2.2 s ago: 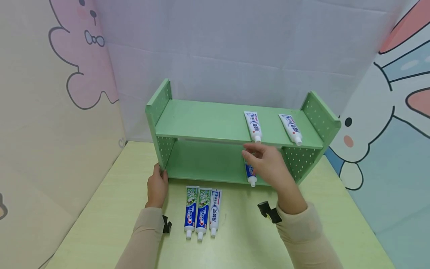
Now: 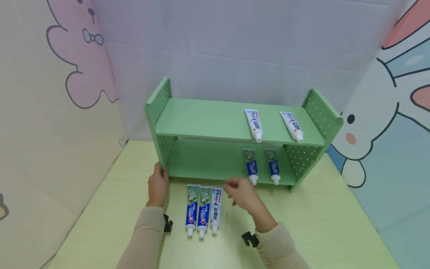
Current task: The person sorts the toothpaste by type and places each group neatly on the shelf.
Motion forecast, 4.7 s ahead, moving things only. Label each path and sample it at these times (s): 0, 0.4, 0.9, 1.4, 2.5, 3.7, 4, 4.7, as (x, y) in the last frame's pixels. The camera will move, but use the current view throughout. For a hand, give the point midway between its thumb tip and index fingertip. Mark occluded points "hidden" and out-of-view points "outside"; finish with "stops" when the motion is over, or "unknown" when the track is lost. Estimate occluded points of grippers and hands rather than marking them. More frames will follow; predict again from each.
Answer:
right hand: (223, 185) (221, 190) (220, 196) (219, 201) (217, 208) stops

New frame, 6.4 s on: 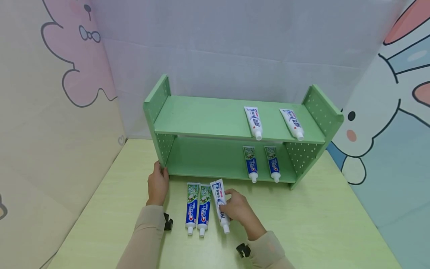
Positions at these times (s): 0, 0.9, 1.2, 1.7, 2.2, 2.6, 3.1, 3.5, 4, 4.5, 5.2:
white toothpaste tube: (220, 205) (219, 200) (219, 199) (217, 192) (216, 180) (217, 167) (218, 146) (217, 137) (214, 127) (214, 122) (215, 121)
right hand: (221, 200) (219, 195) (219, 194) (218, 187) (217, 175) (218, 161) (219, 140) (217, 131) (215, 121) stops

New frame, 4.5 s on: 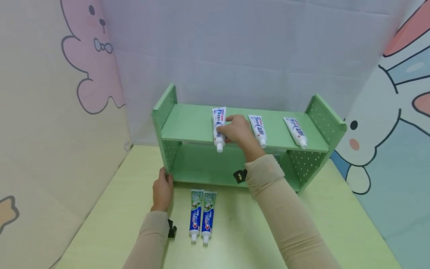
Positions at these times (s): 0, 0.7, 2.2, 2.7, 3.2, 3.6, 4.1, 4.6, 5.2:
right hand: (221, 124) (221, 125) (225, 122) (227, 121) (227, 123) (227, 127) (228, 133) (227, 144) (224, 160)

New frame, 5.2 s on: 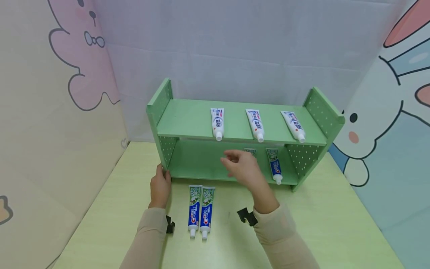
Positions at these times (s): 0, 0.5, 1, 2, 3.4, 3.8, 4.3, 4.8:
right hand: (221, 156) (217, 170) (212, 182) (210, 193) (209, 209) stops

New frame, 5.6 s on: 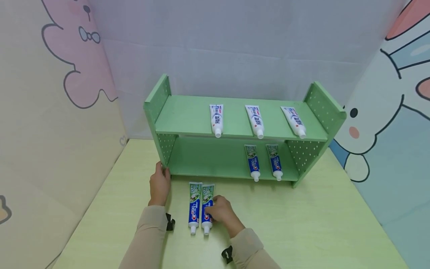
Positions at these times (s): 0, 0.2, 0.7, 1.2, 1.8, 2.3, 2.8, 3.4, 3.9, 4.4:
blue and green toothpaste tube: (207, 209) (210, 209) (212, 208) (213, 208) (213, 204) (217, 195) (219, 186) (222, 178) (222, 171) (223, 164)
right hand: (209, 205) (211, 204) (213, 204) (213, 204) (214, 200) (217, 191) (219, 182) (222, 175) (223, 168) (225, 161)

